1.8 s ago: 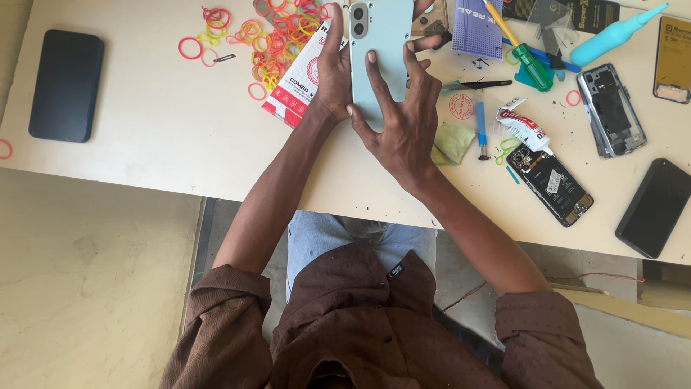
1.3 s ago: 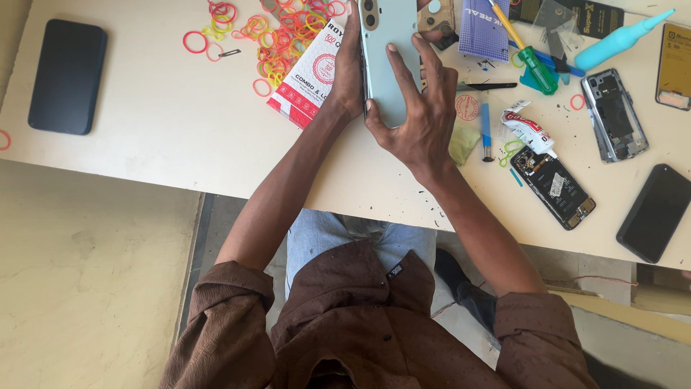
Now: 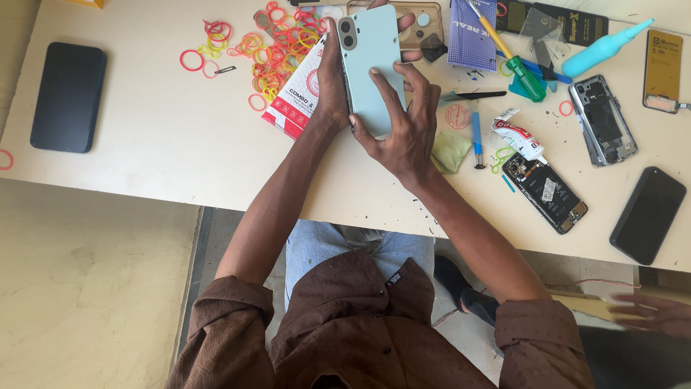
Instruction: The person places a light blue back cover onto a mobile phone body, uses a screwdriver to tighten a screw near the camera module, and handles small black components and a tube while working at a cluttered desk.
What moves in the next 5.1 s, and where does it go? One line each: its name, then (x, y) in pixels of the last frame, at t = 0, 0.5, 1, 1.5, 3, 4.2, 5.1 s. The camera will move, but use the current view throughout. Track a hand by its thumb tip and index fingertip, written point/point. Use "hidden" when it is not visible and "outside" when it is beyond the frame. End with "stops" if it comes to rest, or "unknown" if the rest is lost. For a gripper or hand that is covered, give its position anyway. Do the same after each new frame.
light blue phone back cover: (373, 71) (417, 66) (428, 71) (381, 64) (361, 63) (361, 56) (355, 58)
black phone body with battery: (369, 71) (366, 69) (365, 71) (353, 69) (354, 71) (351, 68) (354, 60)
left hand: (325, 23)/outside (317, 22)/(383, 6) (318, 26)/(391, 40) (314, 21)/(378, 25) (311, 24)/(377, 26) (303, 31)/(377, 28) (295, 16)/outside
right hand: (354, 117)/(376, 71) (416, 103)/(423, 56) (442, 100)/(436, 57) (366, 108)/(390, 72) (367, 117)/(369, 81) (389, 99)/(384, 84) (351, 113)/(357, 64)

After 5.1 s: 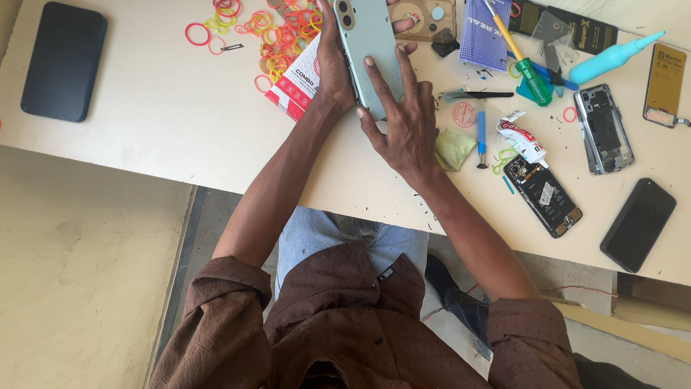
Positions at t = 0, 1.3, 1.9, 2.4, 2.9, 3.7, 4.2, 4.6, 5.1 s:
light blue phone back cover: (369, 54) (436, 79) (438, 80) (428, 88) (424, 91) (431, 72) (424, 53) (429, 47) (458, 49)
black phone body with battery: (367, 56) (436, 79) (438, 80) (428, 88) (424, 91) (431, 72) (424, 53) (429, 47) (457, 51)
left hand: (313, 7)/outside (413, 38)/(425, 37) (428, 76)/(429, 60) (425, 44)/(432, 46) (426, 53)/(434, 49) (423, 59)/(427, 52) (416, 41)/(420, 27) (421, 61)/(415, 20) (419, 30)/(414, 46)
right hand: (361, 108)/(371, 60) (464, 59)/(492, 25) (466, 62)/(490, 29) (452, 71)/(475, 41) (476, 60)/(467, 62) (460, 68)/(457, 59) (444, 82)/(438, 76) (448, 69)/(443, 64) (470, 55)/(481, 48)

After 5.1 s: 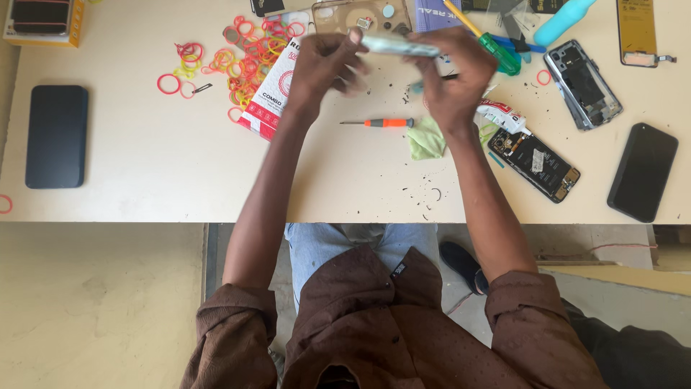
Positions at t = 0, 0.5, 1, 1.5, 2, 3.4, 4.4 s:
light blue phone back cover: (399, 45) (400, 52) (403, 55) (395, 32) (387, 51) (314, 48) (349, 51)
black phone body with battery: (399, 48) (400, 55) (403, 58) (395, 35) (387, 54) (314, 48) (349, 51)
left hand: (361, 39)/(366, 53) (360, 56)/(373, 36) (357, 58)/(376, 40) (358, 36)/(354, 18) (364, 54)/(368, 40) (321, 44)/(322, 18) (344, 49)/(342, 16)
right hand: (408, 49)/(415, 40) (398, 66)/(419, 45) (405, 61)/(417, 47) (435, 37)/(455, 26) (396, 61)/(413, 48) (414, 66)/(406, 55) (387, 6)/(391, 1)

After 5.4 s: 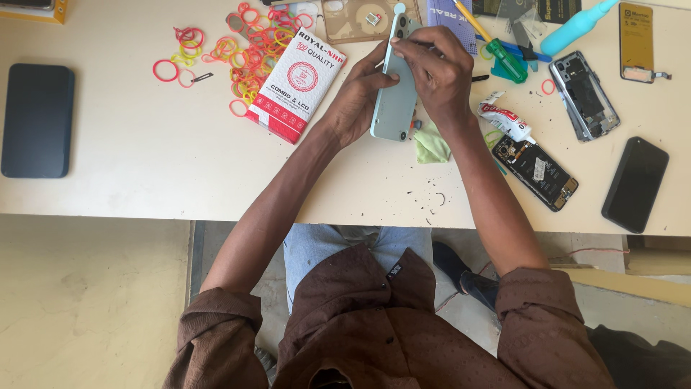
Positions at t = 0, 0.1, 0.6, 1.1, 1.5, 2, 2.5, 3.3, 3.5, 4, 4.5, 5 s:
light blue phone back cover: (396, 80) (396, 79) (394, 78) (387, 73) (378, 71) (375, 66) (374, 61) (392, 68) (387, 69) (398, 78) stops
black phone body with battery: (396, 80) (396, 79) (394, 78) (387, 73) (378, 71) (375, 66) (374, 61) (392, 68) (387, 69) (398, 78) stops
green-handled screwdriver with yellow shaft: (489, 41) (489, 41) (489, 41) (487, 40) (489, 43) (488, 27) (475, 28) (497, 13) (552, 11) (501, 34) (497, 42) (492, 52)
left hand: (393, 82)/(401, 41) (393, 82)/(402, 39) (394, 73)/(403, 34) (369, 45)/(385, 35) (358, 44)/(378, 40) (356, 42)/(384, 45) (349, 31)/(384, 29) (369, 39)/(390, 43) (366, 42)/(384, 35) (380, 58)/(388, 34) stops
right hand: (402, 50)/(396, 38) (401, 48)/(397, 36) (409, 52)/(397, 40) (484, 57)/(493, 33) (494, 56)/(505, 39) (491, 38)/(499, 19) (480, 41)/(500, 20) (444, 27)/(469, 2) (478, 16)/outside (426, 39)/(456, 31) (425, 46)/(452, 35) (426, 50)/(451, 39)

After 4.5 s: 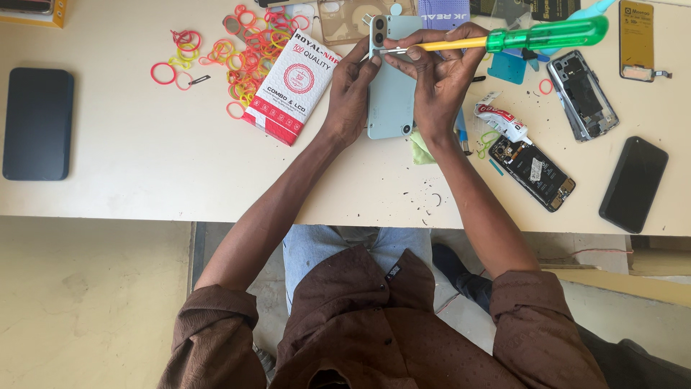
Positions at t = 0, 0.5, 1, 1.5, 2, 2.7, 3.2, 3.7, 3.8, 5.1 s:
light blue phone back cover: (392, 77) (393, 78) (394, 75) (393, 72) (394, 70) (391, 69) (392, 70) (393, 70) (392, 70) (326, 54)
black phone body with battery: (392, 77) (393, 78) (394, 75) (393, 72) (394, 70) (391, 69) (392, 70) (393, 70) (392, 70) (326, 54)
green-handled screwdriver with yellow shaft: (488, 42) (483, 51) (474, 59) (469, 56) (482, 46) (485, 59) (487, 54) (484, 52) (484, 56) (457, 21)
left hand: (378, 59)/(385, 34) (380, 57)/(384, 31) (383, 56)/(385, 25) (384, 56)/(384, 21) (385, 56)/(373, 12) (382, 52)/(369, 12) (385, 54)/(374, 12) (386, 56)/(374, 12) (386, 55)/(374, 12) (306, 23)/(299, 6)
right hand: (418, 46)/(444, 35) (420, 50)/(443, 39) (407, 50)/(433, 47) (398, 45)/(424, 42) (396, 44)/(423, 40) (400, 48)/(422, 40) (404, 47)/(421, 43) (399, 48)/(420, 43) (401, 45)/(418, 44) (414, 26)/(405, 27)

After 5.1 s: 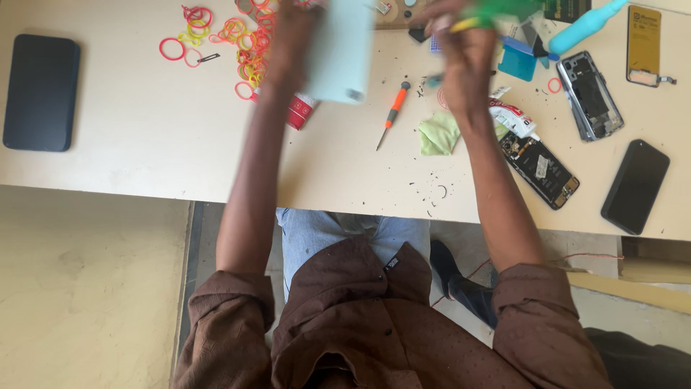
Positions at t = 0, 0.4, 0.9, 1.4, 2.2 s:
light blue phone back cover: (340, 45) (285, 66) (342, 99) (358, 113) (382, 129)
black phone body with battery: (340, 45) (285, 66) (342, 99) (358, 113) (382, 129)
green-handled screwdriver with yellow shaft: (480, 18) (343, 107) (419, 41) (414, 36) (402, 45)
red and white LCD box: (299, 84) (327, 90) (348, 110) (365, 118) (381, 125)
left hand: (323, 12)/outside (277, 35)/outside (328, 71)/(311, 45) (351, 87)/(331, 59) (358, 88)/(377, 59)
right hand: (435, 22)/(425, 22) (368, 97)/(333, 98) (405, 62)/(392, 57) (407, 52)/(404, 47) (384, 57)/(384, 50)

